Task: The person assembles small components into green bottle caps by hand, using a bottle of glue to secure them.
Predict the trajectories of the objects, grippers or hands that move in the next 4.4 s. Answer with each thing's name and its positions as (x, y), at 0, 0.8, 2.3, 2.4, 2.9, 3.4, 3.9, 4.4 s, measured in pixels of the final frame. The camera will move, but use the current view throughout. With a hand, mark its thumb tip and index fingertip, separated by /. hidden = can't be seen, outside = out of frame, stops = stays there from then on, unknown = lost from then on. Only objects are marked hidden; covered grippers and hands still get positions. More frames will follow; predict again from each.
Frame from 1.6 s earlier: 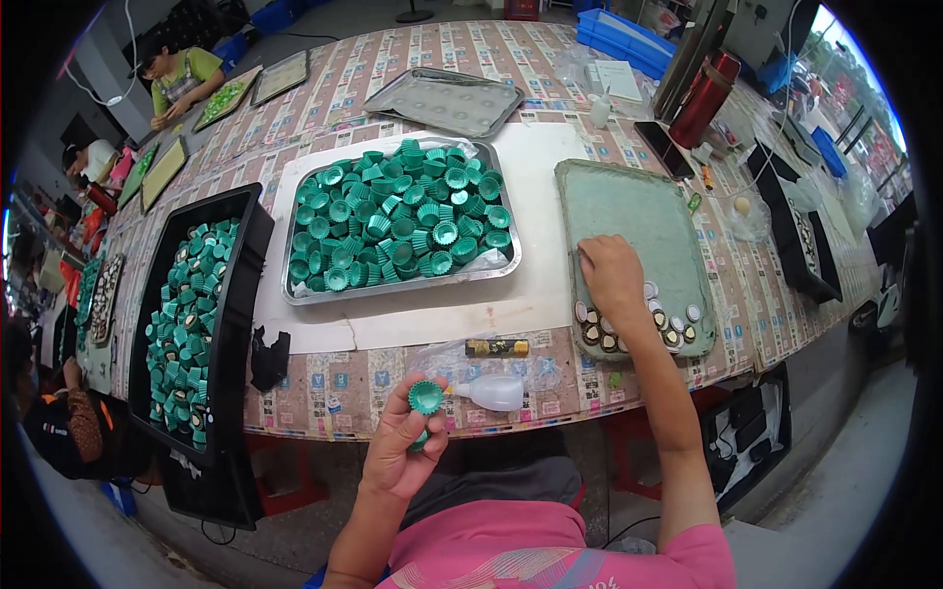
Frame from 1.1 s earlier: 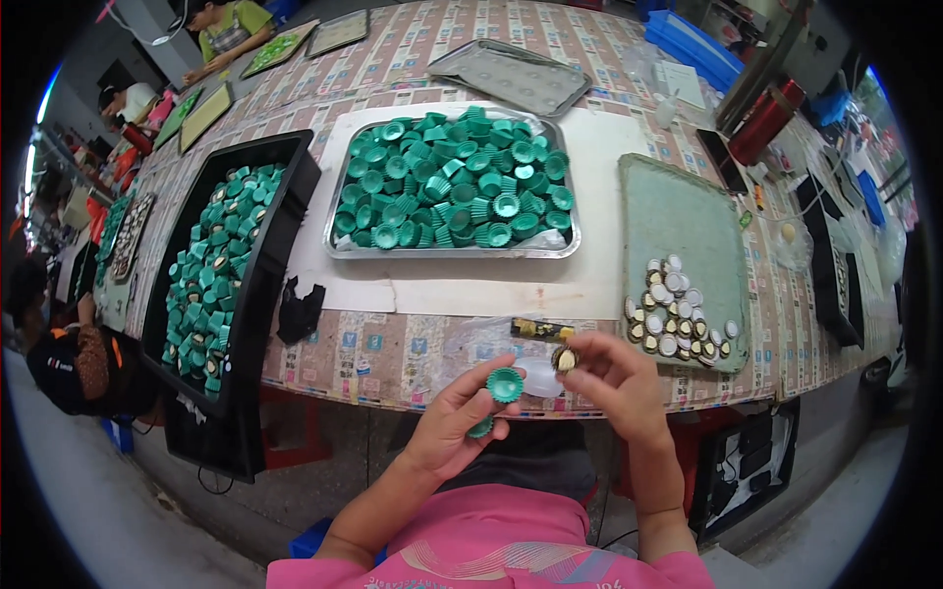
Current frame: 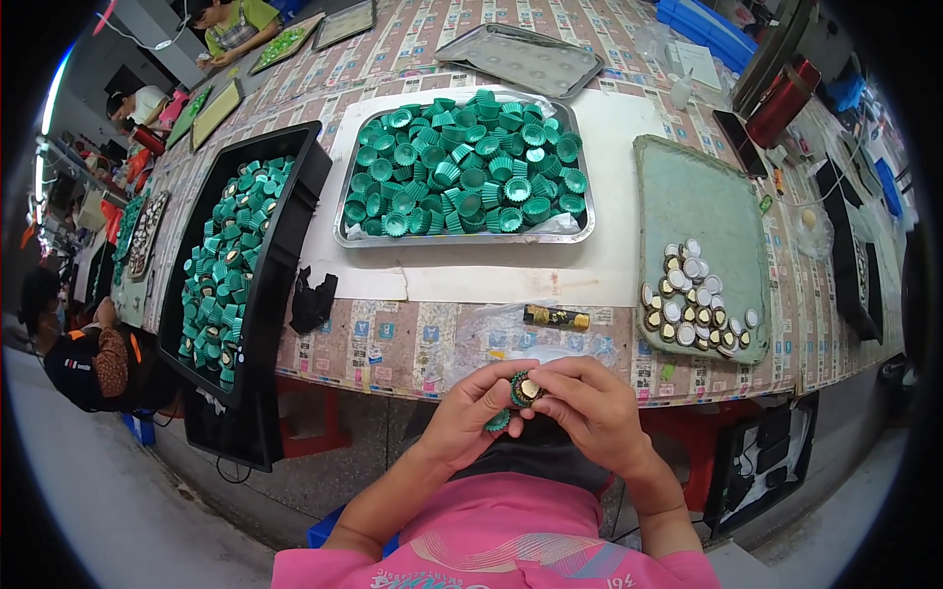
white glue bottle with yellow nozzle: (542, 353) (542, 353) (533, 370) (530, 369) (580, 391) (583, 416) stops
green ribbed bottle cap: (497, 420) (480, 408) (246, 340) (303, 354) (446, 381) (506, 389) (522, 392) (510, 390)
left hand: (501, 382)/(531, 365) (516, 400)/(528, 368) (242, 330)/(233, 310) (295, 355)/(287, 331) (414, 368)/(459, 355) (477, 385)/(515, 362) (496, 382)/(535, 369) (503, 398)/(509, 369)
right hand: (541, 406)/(537, 373) (538, 412)/(540, 390) (528, 397)/(533, 371) (518, 397)/(525, 364) (532, 420)/(569, 382) (557, 441)/(595, 402) (563, 432)/(595, 401) (562, 436)/(591, 409)

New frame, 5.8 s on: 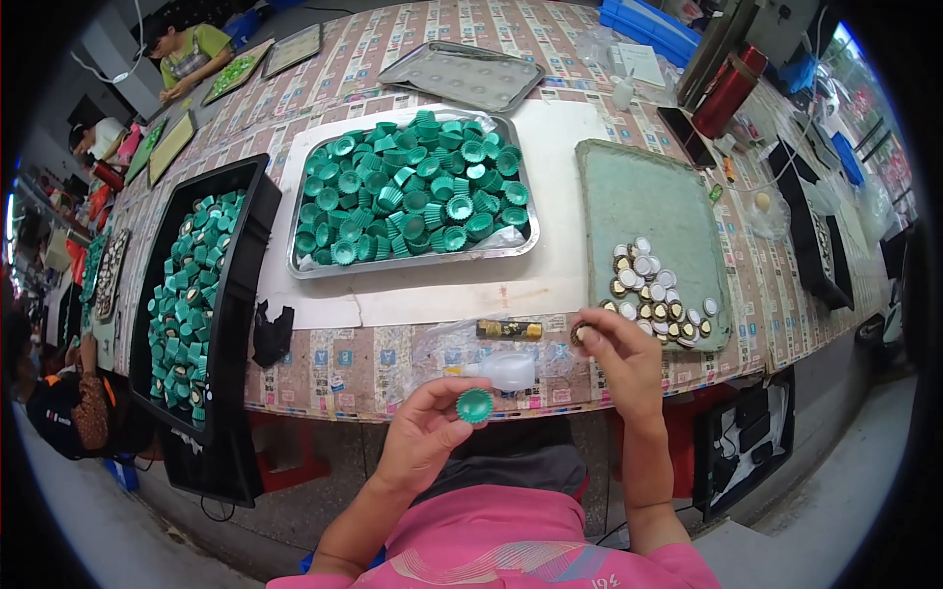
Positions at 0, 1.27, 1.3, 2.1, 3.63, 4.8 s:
green ribbed bottle cap: (474, 405) (452, 421) (452, 421) (418, 419) hidden hidden
round gold and black insert: (581, 334) (456, 420) (455, 421) (413, 421) hidden hidden
left hand: (471, 427)/(469, 382) (433, 416)/(461, 392) (433, 417)/(461, 393) (414, 419)/(434, 402) (380, 230)/(357, 209) (301, 328)/(328, 319)
right hand: (588, 335)/(584, 314) (465, 438)/(455, 403) (465, 438)/(455, 404) (453, 448)/(445, 420) (506, 466)/(503, 451) (457, 400)/(457, 375)

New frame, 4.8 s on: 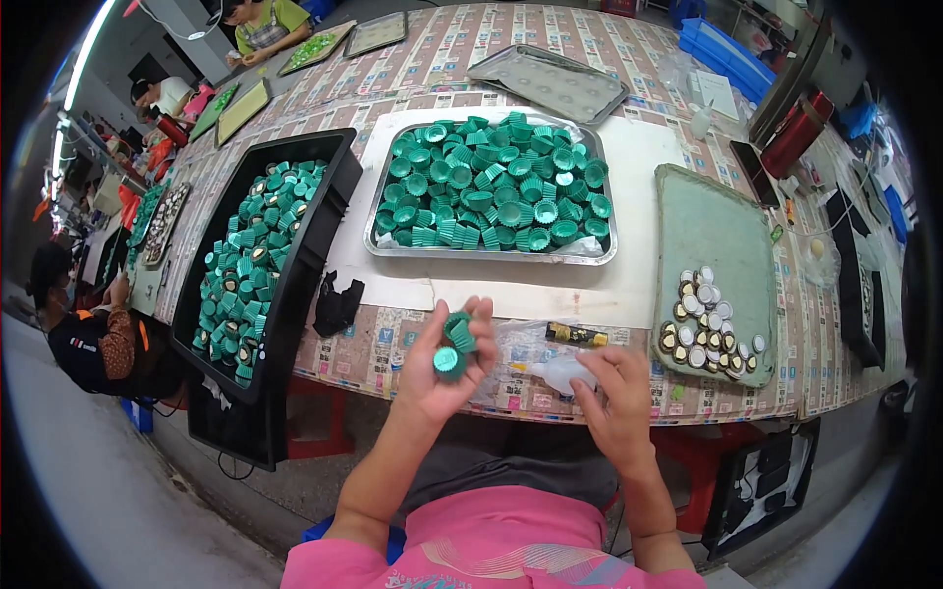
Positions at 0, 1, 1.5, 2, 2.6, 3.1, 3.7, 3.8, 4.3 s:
white glue bottle with yellow nozzle: (564, 374) (592, 412) (592, 415) (594, 421) (589, 395) (567, 384) stops
green ribbed bottle cap: (457, 325) (495, 379) (527, 383) (536, 383) (519, 373) (572, 367) (563, 390) (561, 393) (541, 404)
green ribbed bottle cap: (464, 342) (496, 380) (511, 398) (513, 384) (495, 383) hidden hidden hidden hidden
green ribbed bottle cap: (448, 361) (476, 416) (506, 423) (512, 418) (487, 399) (560, 412) (537, 430) (534, 432) (513, 439)
round gold and black insert: hidden hidden hidden hidden hidden hidden (650, 369) (609, 400) (547, 406)
left hand: (434, 300)/(468, 295) (464, 362)/(493, 362) (501, 368)/(528, 369) (522, 378)/(530, 367) (530, 396)/(518, 359) (564, 389)/(556, 348) (540, 385)/(563, 369) (537, 387)/(563, 372) (522, 402)/(543, 383)
right hand: (578, 385)/(584, 362) (552, 417)/(580, 391) (570, 420)/(600, 392) (581, 422)/(607, 397) (587, 400)/(611, 382) (679, 360)/(682, 340) (659, 372)/(666, 363) (618, 401)/(626, 388) (550, 423)/(558, 399)

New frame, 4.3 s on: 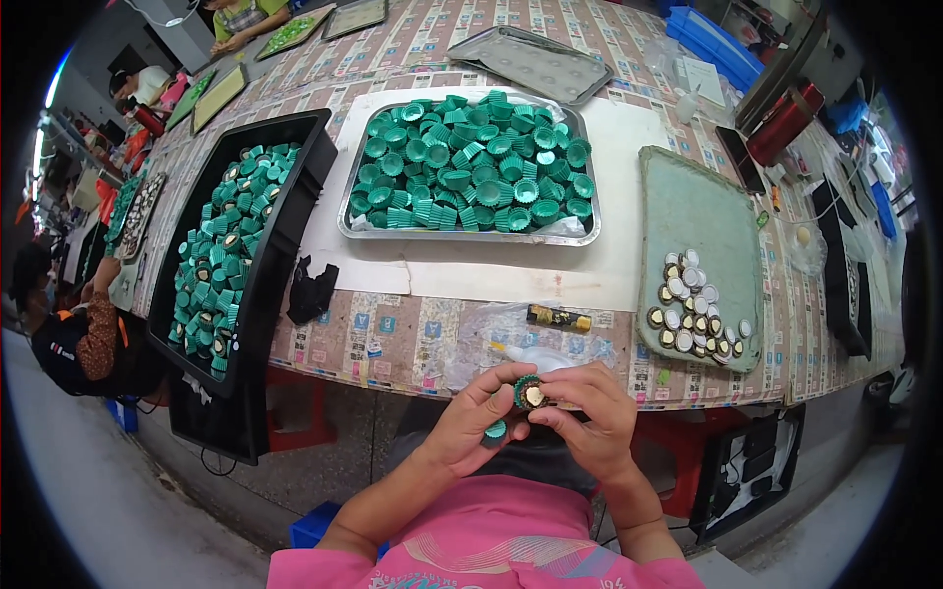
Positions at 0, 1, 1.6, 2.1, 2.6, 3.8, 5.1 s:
white glue bottle with yellow nozzle: (542, 361) (542, 361) (538, 369) (546, 378) (591, 406) (590, 385) (544, 362)
green ribbed bottle cap: hidden (490, 401) (173, 311) (407, 365) (504, 383) (475, 375) (534, 386)
green ribbed bottle cap: (495, 431) (493, 435) (190, 335) (400, 409) (468, 429) (440, 411) (501, 438)
left hand: (504, 390)/(527, 368) (519, 397)/(533, 378) (152, 295)/(163, 271) (389, 345)/(436, 333) (480, 378)/(505, 358) (484, 401)/(474, 357) (520, 397)/(540, 359)
right hand: (537, 414)/(546, 386) (532, 420)/(543, 394) (546, 414)/(554, 401) (524, 405)/(541, 373) (565, 426)/(601, 399) (566, 402)/(597, 386) (643, 362)/(645, 339)

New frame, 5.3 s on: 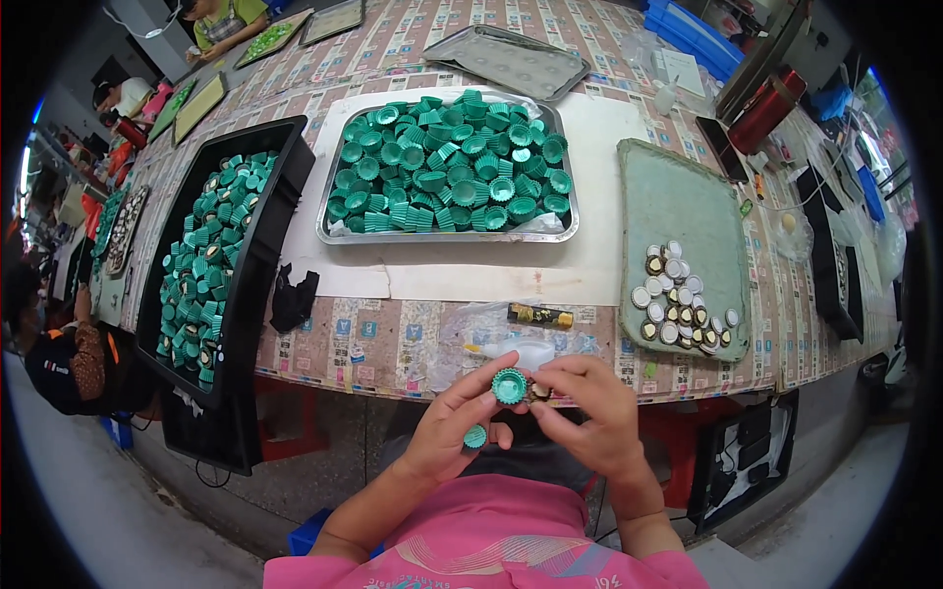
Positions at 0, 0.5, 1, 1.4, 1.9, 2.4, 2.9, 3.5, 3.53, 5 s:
white glue bottle with yellow nozzle: (529, 355) (529, 355) (529, 355) (529, 355) (529, 355) (518, 368) (564, 394) (559, 407) (559, 407) (528, 363)
green ribbed bottle cap: (508, 386) (492, 394) (487, 403) (436, 404) hidden hidden hidden hidden hidden hidden
green ribbed bottle cap: (473, 437) (459, 441) (469, 444) (427, 443) (144, 351) (381, 393) (429, 398) (454, 393) (454, 393) (523, 383)
round gold and black insert: (539, 390) (497, 397) (484, 405) hidden hidden hidden hidden hidden hidden hidden
left hand: (491, 396)/(509, 357) (477, 403)/(497, 371) (483, 403)/(502, 383) (431, 399)/(445, 387) (118, 307)/(117, 286) (369, 388)/(388, 349) (405, 386)/(442, 354) (438, 401)/(460, 365) (438, 401)/(459, 365) (509, 407)/(503, 359)
right hand: (543, 403)/(545, 376) (501, 415)/(506, 389) (502, 430)/(508, 406) (504, 433)/(506, 421) (497, 468)/(501, 463) (512, 397)/(519, 365) (527, 430)/(555, 402) (505, 441)/(539, 413) (504, 441)/(538, 413) (583, 365)/(593, 341)

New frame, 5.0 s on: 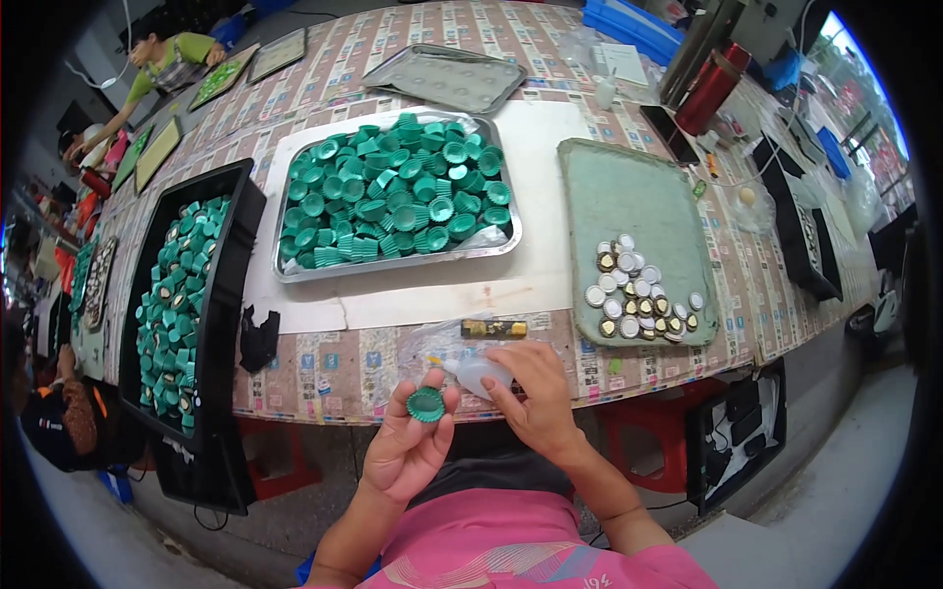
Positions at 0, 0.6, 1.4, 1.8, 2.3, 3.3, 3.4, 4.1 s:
green ribbed bottle cap: (426, 403) (441, 412) (400, 427) (412, 422) (414, 430) (403, 431) (401, 432) (405, 438)
round gold and black insert: (606, 261) (605, 263) (393, 434) (405, 425) (403, 435) (388, 441) (386, 442) (393, 450)
left hand: (415, 426)/(402, 383) (428, 433)/(424, 388) (385, 439)/(399, 400) (396, 437)/(411, 397) (404, 445)/(414, 407) (397, 439)/(411, 406) (396, 439)/(411, 407) (403, 445)/(415, 420)
right hand: (495, 379)/(500, 354) (604, 298)/(598, 279) (408, 451)/(422, 421) (412, 442)/(433, 413) (410, 454)/(434, 420) (409, 454)/(408, 439) (410, 455)/(409, 440) (422, 454)/(420, 432)

